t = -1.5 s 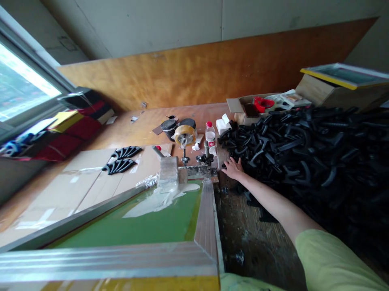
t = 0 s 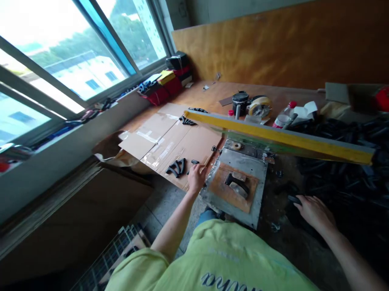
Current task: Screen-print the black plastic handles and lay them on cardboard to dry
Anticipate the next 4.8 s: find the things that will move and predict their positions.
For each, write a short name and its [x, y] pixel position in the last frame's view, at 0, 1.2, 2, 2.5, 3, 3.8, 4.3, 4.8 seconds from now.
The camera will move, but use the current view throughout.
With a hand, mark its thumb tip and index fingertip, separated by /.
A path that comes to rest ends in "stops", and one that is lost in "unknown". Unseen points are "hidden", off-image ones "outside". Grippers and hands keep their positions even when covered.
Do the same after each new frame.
green mesh printing screen frame: [267, 139] [267, 139] [267, 139] [267, 139] [231, 179] [234, 180] [236, 181] [262, 153]
small ink-covered squeegee: [228, 140] [228, 140] [228, 140] [228, 140] [228, 140] [230, 188] [229, 179] [240, 132]
bunch of black plastic handles: [176, 168] [176, 163] [187, 155] [175, 152] stops
black plastic handle: [195, 163] [168, 168] [178, 156] stops
left hand: [205, 168]/[206, 167] [188, 165]/[184, 164] [193, 164]/[189, 160] [201, 140]/[202, 138] [200, 157]/[208, 161] [209, 177]/[211, 169] [208, 175]/[210, 169] [198, 129]/[209, 135]
right hand: [298, 204]/[295, 201] [297, 204]/[293, 201] [298, 204]/[295, 199] [225, 189]/[227, 173] unknown

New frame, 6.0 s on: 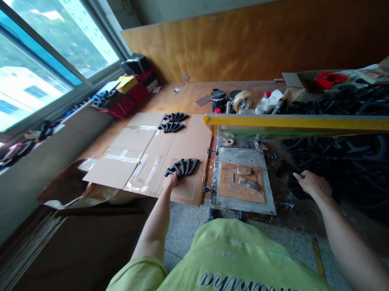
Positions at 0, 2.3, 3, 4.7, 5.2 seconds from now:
green mesh printing screen frame: [292, 128] [247, 170] [241, 176] [257, 125] [257, 125]
small ink-covered squeegee: [249, 128] [249, 128] [246, 185] hidden hidden
black plastic handle: [170, 173] [159, 141] stops
black plastic handle: [296, 178] hidden hidden hidden [196, 181]
black plastic handle: hidden hidden hidden [287, 166] [252, 175]
left hand: [176, 172]/[178, 180] [214, 154]/[218, 158] [217, 178]/[212, 169] unknown
right hand: [294, 174]/[297, 179] [275, 162]/[271, 161] [246, 182]/[245, 185] [274, 168]/[274, 172] [258, 177]/[250, 170]

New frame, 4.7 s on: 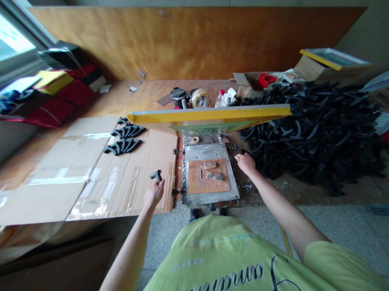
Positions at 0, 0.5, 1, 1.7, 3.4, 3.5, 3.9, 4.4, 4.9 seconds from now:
green mesh printing screen frame: [208, 121] [208, 121] [210, 171] [208, 170] [226, 120] [226, 120] [226, 120] [210, 170] [206, 170]
small ink-covered squeegee: hidden hidden [205, 146] [208, 171] hidden hidden hidden [204, 145] [205, 177]
black plastic handle: [241, 154] [212, 168] hidden hidden [141, 186] [143, 189] stops
black plastic handle: hidden hidden hidden hidden [243, 159] [243, 159] [207, 170] hidden hidden
right hand: [235, 157]/[236, 161] [221, 168]/[215, 163] [232, 153]/[228, 148] [212, 175]/[211, 177] [242, 161]/[245, 158] [246, 163]/[248, 158] [216, 171]/[209, 169] [233, 150]/[228, 148] [211, 174]/[209, 177]

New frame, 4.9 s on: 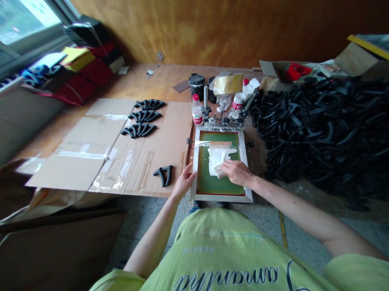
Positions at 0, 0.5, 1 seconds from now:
green mesh printing screen frame: [221, 163] [221, 163] [239, 139]
small ink-covered squeegee: [219, 171] [219, 167] [225, 122]
left hand: [196, 171]/[193, 164] [197, 171]/[193, 163] [176, 129]/[191, 131]

